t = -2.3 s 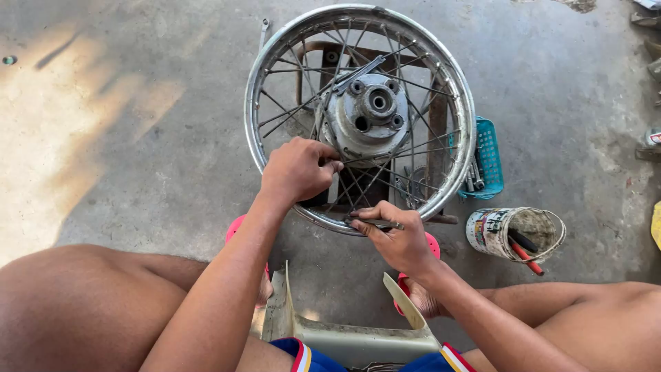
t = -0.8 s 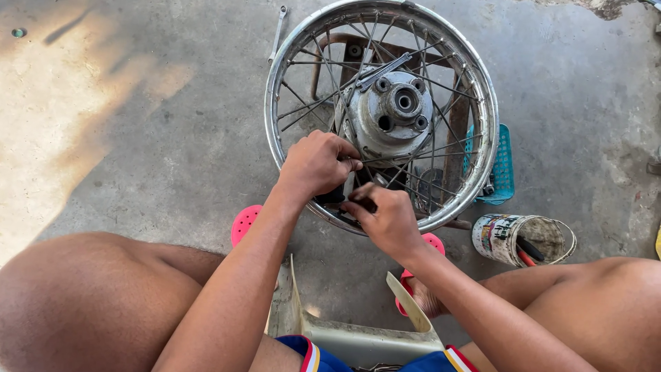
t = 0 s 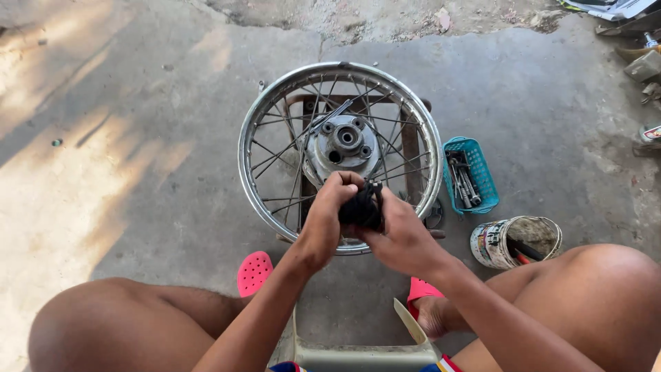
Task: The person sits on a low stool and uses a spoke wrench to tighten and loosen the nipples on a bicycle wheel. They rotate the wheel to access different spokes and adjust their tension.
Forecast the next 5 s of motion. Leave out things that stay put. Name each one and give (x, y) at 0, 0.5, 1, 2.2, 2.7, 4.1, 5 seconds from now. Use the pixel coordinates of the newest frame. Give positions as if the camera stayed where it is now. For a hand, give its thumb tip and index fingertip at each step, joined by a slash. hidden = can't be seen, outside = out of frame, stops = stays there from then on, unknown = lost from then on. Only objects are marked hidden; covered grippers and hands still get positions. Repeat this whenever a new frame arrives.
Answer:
metal spoke wrench: (376, 196) (386, 210) hidden (386, 208) (388, 201) (402, 210) (406, 228)
black cloth rag: (360, 207) (376, 203) (414, 184) (379, 201) (380, 198) (316, 232) (350, 242)
left hand: (352, 187)/(359, 184) (345, 212)/(341, 228) (363, 223)/(336, 211) (367, 223)/(345, 232) (369, 221)/(345, 225) (311, 224)/(317, 214) (347, 249)/(356, 237)
right hand: (358, 224)/(369, 211) (383, 214)/(392, 218) (407, 192)/(418, 189) (386, 211)/(396, 207) (386, 207)/(396, 200) (398, 217)/(381, 232) (406, 224)/(395, 229)

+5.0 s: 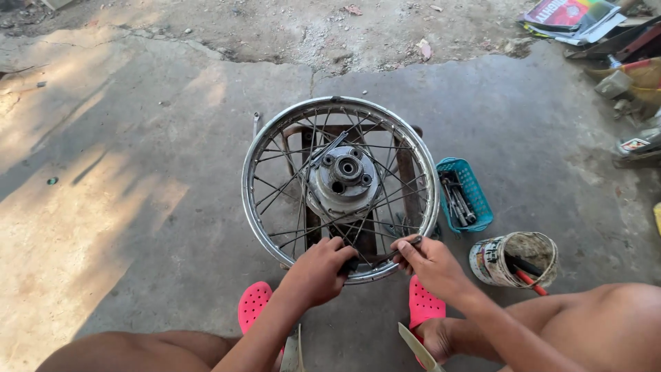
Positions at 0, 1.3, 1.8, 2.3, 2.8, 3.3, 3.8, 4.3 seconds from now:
metal spoke wrench: (403, 248) (404, 243) (391, 258) (401, 248) (395, 249) (392, 244) (381, 261) (394, 243)
black cloth rag: (347, 265) (359, 247) (358, 253) (359, 249) (361, 250) stops
left hand: (345, 273)/(353, 259) (350, 262)/(368, 263) (349, 261)/(357, 263) (356, 258)/(362, 263) (359, 255)/(361, 262) (348, 260)/(362, 262) (350, 259)/(358, 263) (358, 253)/(363, 261)
right hand: (402, 244)/(392, 250) (401, 238)/(392, 246) (383, 262)/(379, 264) (400, 244)/(390, 248) (388, 249)/(383, 251) (384, 245)/(379, 252) (375, 268)/(373, 261) (391, 240)/(384, 247)

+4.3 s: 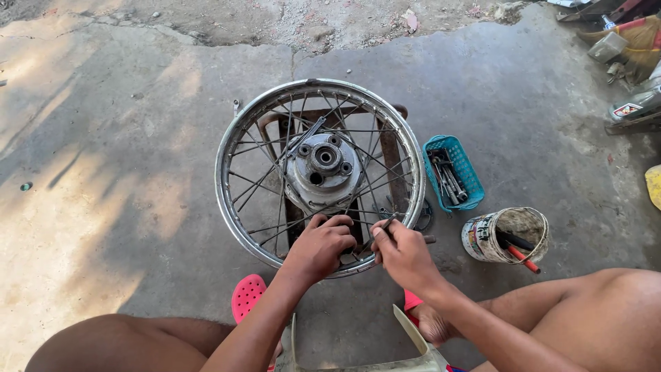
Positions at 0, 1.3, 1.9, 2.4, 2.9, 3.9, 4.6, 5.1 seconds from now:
black cloth rag: (350, 237) (351, 248) (329, 272) (325, 266) (326, 261) (328, 259) (336, 267) (338, 260)
left hand: (344, 243)/(350, 250) (362, 242)/(368, 239) (335, 235)/(329, 236) (325, 231)/(324, 230) (326, 228)/(326, 228) (325, 223)/(325, 225) (330, 230)/(321, 227) (335, 225)/(319, 224)

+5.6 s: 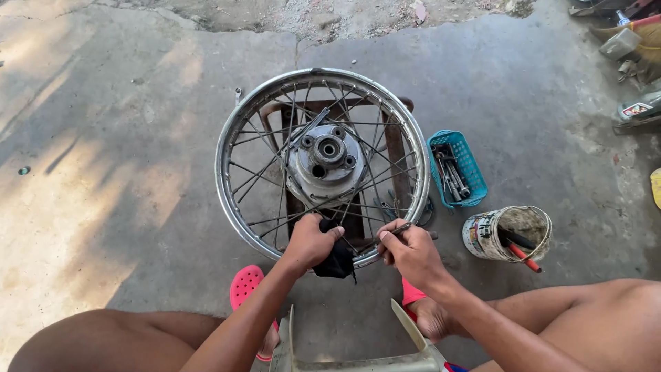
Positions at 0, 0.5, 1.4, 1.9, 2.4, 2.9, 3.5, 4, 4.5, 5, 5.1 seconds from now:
right hand: (384, 234)/(375, 237) (385, 234)/(376, 234) (381, 232)/(372, 237) (370, 243)/(368, 245) (378, 233)/(374, 239) (372, 238)/(370, 244) (387, 225)/(378, 231) (378, 224)/(373, 229) (378, 224)/(374, 229) (381, 224)/(375, 229) (371, 226)/(367, 233)

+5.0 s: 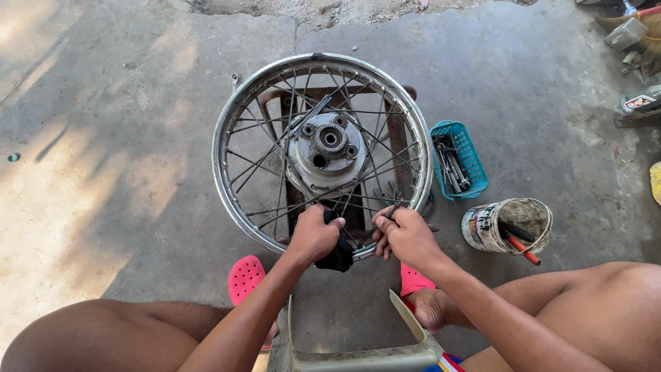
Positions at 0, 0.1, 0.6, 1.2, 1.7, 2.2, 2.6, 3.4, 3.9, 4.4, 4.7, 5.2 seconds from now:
metal spoke wrench: (382, 219) (375, 222) (354, 243) (383, 217) (350, 246) (388, 216) (383, 217) (386, 214) (386, 216) (382, 219) (382, 219) (345, 262)
right hand: (378, 218)/(371, 223) (367, 220)/(364, 227) (349, 247)/(348, 242) (381, 215)/(373, 219) (344, 250)/(344, 242) (383, 213)/(376, 215) (381, 216)/(372, 220) (383, 211)/(376, 215) (383, 214)/(374, 218) (380, 217)/(372, 220) (379, 217)/(372, 219) (350, 267)/(345, 254)

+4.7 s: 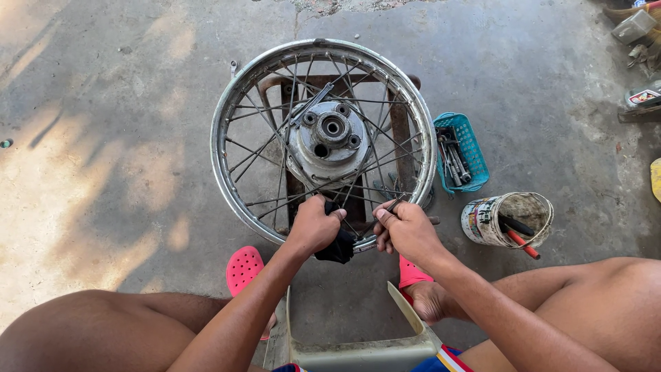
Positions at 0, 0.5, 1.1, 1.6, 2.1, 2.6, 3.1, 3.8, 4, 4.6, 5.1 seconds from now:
metal spoke wrench: (383, 214) (344, 257) (384, 213) (381, 213) (351, 247) (371, 219) (392, 207) (385, 207) (377, 213) (376, 217) (385, 208)
left hand: (337, 208)/(326, 202) (341, 210)/(328, 219) (338, 209)/(322, 199) (339, 208)/(322, 198) (337, 206)/(328, 204) (338, 206)/(332, 212) (339, 206)/(333, 212) (340, 206)/(333, 213) (339, 205)/(332, 211) (337, 207)/(329, 207) (339, 206)/(327, 201)
right hand: (380, 211)/(372, 214) (350, 262)/(345, 249) (383, 210)/(374, 212) (375, 208)/(369, 216) (351, 247)/(347, 236) (367, 216)/(363, 222) (387, 206)/(378, 210) (379, 209)/(376, 216) (369, 219)/(367, 221) (366, 224)/(364, 222) (378, 206)/(372, 213)

